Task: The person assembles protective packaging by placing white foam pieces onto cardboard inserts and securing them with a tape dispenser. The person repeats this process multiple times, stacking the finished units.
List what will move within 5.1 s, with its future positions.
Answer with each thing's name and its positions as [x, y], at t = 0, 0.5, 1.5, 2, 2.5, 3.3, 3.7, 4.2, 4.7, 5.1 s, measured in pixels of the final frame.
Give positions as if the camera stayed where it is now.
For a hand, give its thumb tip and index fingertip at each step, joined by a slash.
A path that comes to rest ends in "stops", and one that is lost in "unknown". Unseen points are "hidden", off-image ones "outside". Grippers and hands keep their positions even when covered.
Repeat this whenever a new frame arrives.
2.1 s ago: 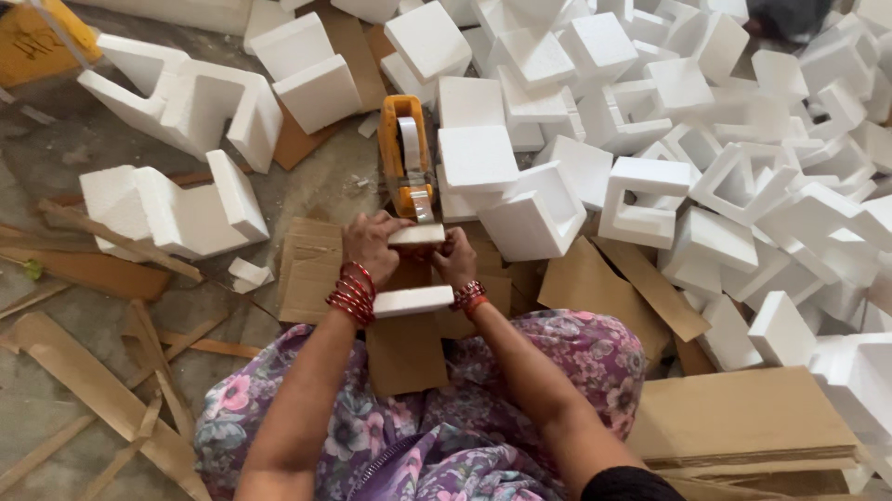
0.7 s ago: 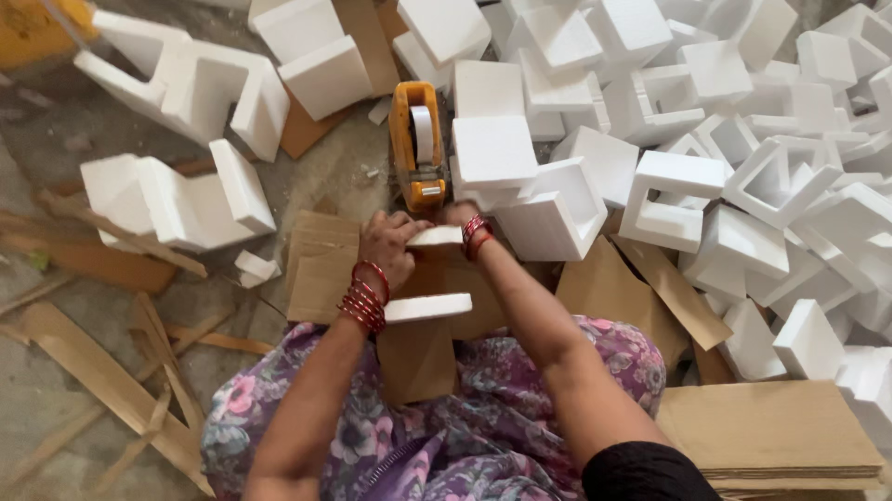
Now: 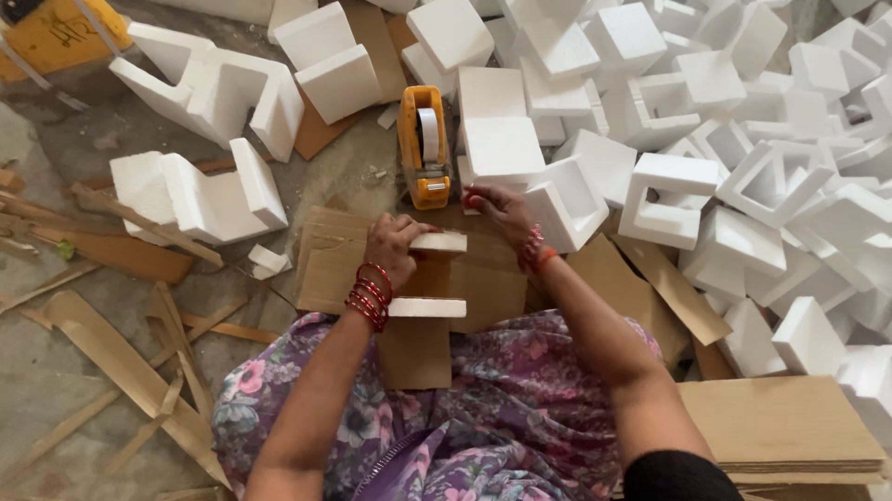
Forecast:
white foam U-piece with cardboard lining: [429, 276] [428, 276] [466, 272] stops
left hand: [409, 250]/[433, 231] [407, 248]/[429, 230] [452, 248]/[448, 223] [454, 251]/[448, 226] [438, 247]/[447, 224] [440, 259]/[458, 228] [451, 256]/[453, 230] stops
right hand: [475, 201]/[467, 187] [435, 254]/[440, 227] [446, 168]/[464, 179] [450, 177]/[461, 187] [460, 257]/[457, 263] [456, 266]/[451, 261] [457, 267]/[459, 260] [466, 266]/[469, 262] [437, 190]/[437, 196] [438, 191]/[442, 197]

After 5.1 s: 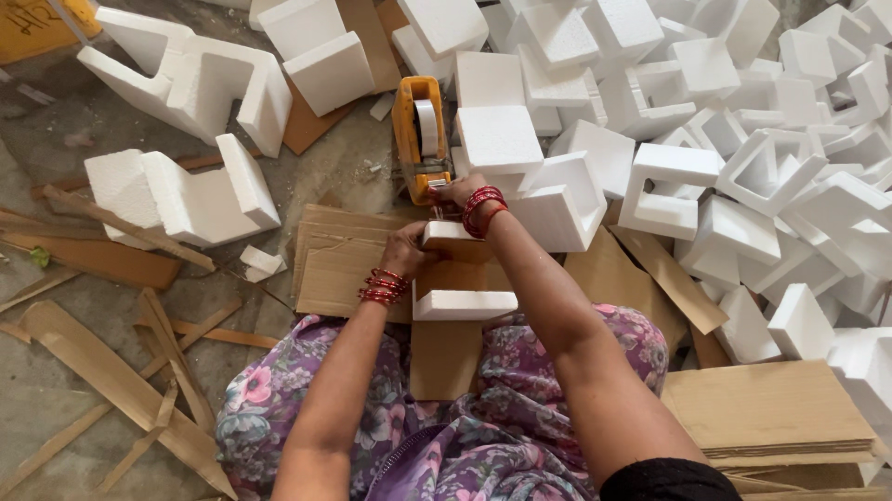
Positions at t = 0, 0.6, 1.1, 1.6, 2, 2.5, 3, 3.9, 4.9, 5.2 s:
white foam U-piece with cardboard lining: [461, 271] [461, 272] [463, 282] [461, 277] [452, 273] [437, 269] [414, 273] [435, 269] stops
left hand: [444, 256]/[440, 229] [442, 254]/[416, 233] [449, 271]/[444, 240] [439, 267]/[427, 239] [429, 265]/[406, 235] [393, 273]/[377, 262] [376, 258]/[408, 220] [406, 246]/[423, 220] [404, 248]/[431, 223] [402, 245]/[432, 221]
right hand: [430, 187]/[434, 194] [454, 224]/[460, 222] [455, 232]/[460, 231] [492, 253]/[483, 226] [475, 254]/[479, 235] [465, 273]/[486, 251] [490, 236]/[489, 205] [428, 158]/[441, 169] [452, 264]/[451, 261] [446, 239]/[461, 227]

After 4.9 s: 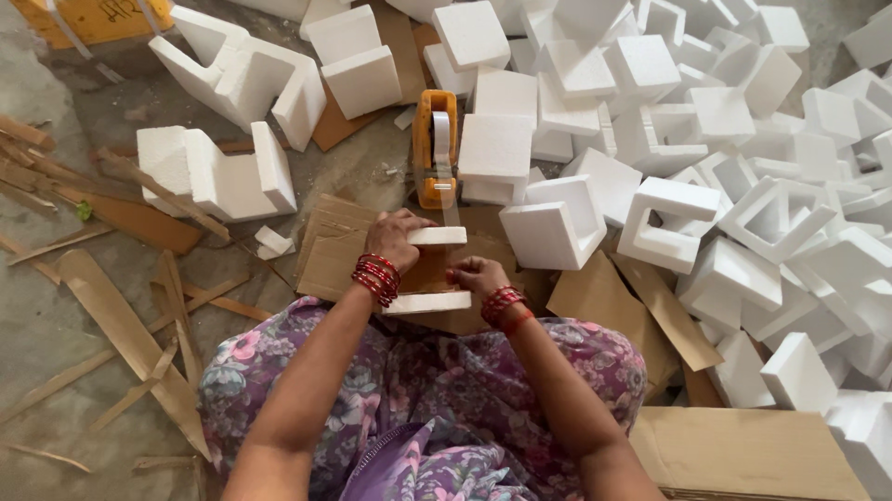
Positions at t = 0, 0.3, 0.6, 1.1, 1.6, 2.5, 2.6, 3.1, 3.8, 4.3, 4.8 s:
white foam U-piece with cardboard lining: [429, 271] [431, 269] [428, 264] [430, 276] [432, 276] [436, 286] [437, 286] [469, 273] [471, 273] [474, 277] [470, 282]
left hand: [407, 246]/[435, 227] [405, 244]/[436, 226] [405, 238]/[433, 224] [406, 252]/[435, 233] [404, 246]/[431, 228] [410, 259]/[432, 241] [407, 258]/[428, 239] [445, 253]/[445, 228] [446, 242]/[452, 224] [439, 248]/[461, 225] [455, 260]/[462, 232]
right hand: [452, 271]/[451, 269] [450, 248]/[466, 240] [454, 244]/[464, 235] [443, 196]/[443, 203] [444, 219]/[444, 224] [451, 268]/[455, 230] [441, 261]/[451, 236] [473, 176]/[474, 176] [466, 249]/[461, 255] [462, 276]/[460, 281] [456, 271]/[454, 264]

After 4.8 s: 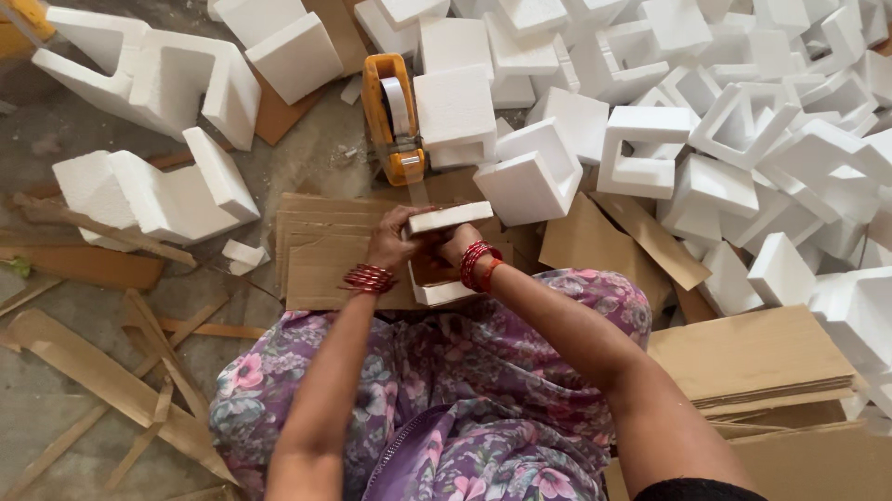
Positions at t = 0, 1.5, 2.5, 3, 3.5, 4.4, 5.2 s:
left hand: [430, 238]/[431, 208] [429, 237]/[418, 218] [434, 243]/[413, 227] [403, 233]/[395, 209] [423, 237]/[420, 210] [419, 228]/[420, 205] [419, 230]/[419, 205]
right hand: [433, 245]/[429, 237] [415, 193]/[425, 190] [426, 226]/[426, 200] [474, 248]/[479, 215] [414, 142]/[424, 150] [450, 238]/[456, 218] [418, 235]/[421, 225]

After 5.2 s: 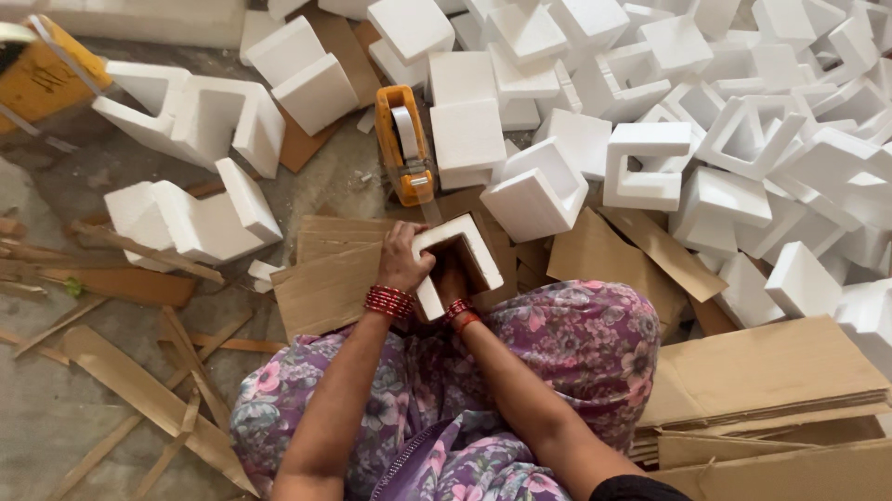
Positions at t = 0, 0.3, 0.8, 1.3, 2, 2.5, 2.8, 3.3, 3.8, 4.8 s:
white foam U-piece with cardboard lining: [454, 264] [448, 271] [456, 282] [456, 290] [448, 345] [456, 353] [454, 351] [445, 356] [458, 357] hidden
left hand: [425, 251]/[425, 227] [426, 257]/[425, 234] [430, 266]/[427, 244] [432, 271]/[429, 250] [460, 400]/[454, 401] [463, 410]/[464, 416] [469, 408]/[466, 410] [470, 404]/[467, 405] [460, 405]/[455, 409] [354, 292]/[339, 270]
right hand: [428, 255]/[431, 245] [464, 277]/[442, 270] [418, 187]/[418, 197] [419, 216]/[427, 221] [418, 301]/[424, 290] [419, 270]/[417, 250] [420, 312]/[426, 299] [420, 355]/[405, 309] [464, 307]/[466, 277] [624, 224]/[655, 189]

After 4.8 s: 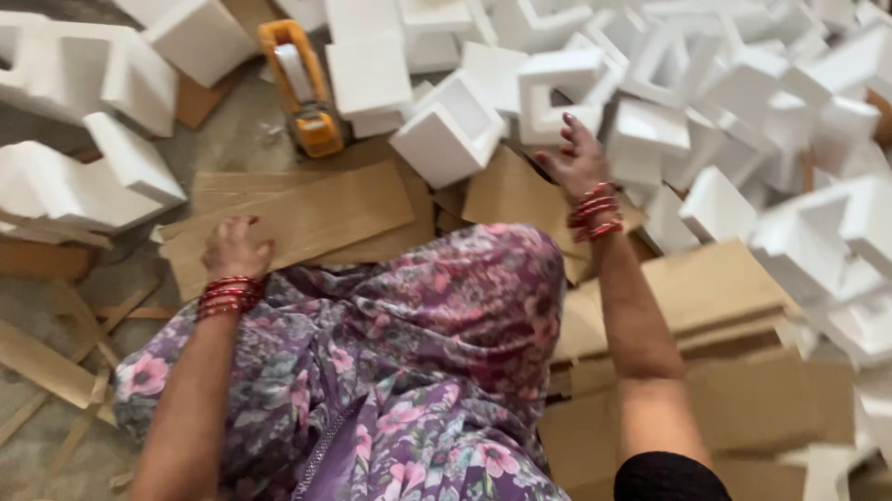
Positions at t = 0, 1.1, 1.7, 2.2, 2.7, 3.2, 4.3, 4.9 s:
white foam U-piece: [449, 129] [381, 145] [409, 142] [331, 188] [313, 202] [311, 199] [308, 196] [303, 205]
brown cardboard strip: [290, 225] [291, 213] [290, 209] [293, 206] [300, 201] [311, 201] [300, 211] [301, 223]
left hand: [269, 245]/[251, 222] [218, 233]/[184, 215] [215, 234]/[181, 218] [212, 223]/[187, 204] [253, 220]/[229, 194] [281, 218]/[246, 195] [286, 214]/[248, 200] [284, 251]/[265, 166]
right hand: [536, 156]/[568, 118] [365, 192]/[373, 151] [377, 147]/[398, 102] [299, 229]/[309, 173] [264, 251]/[284, 187] [266, 249]/[263, 203] [328, 208]/[331, 151] [315, 169]/[275, 159]

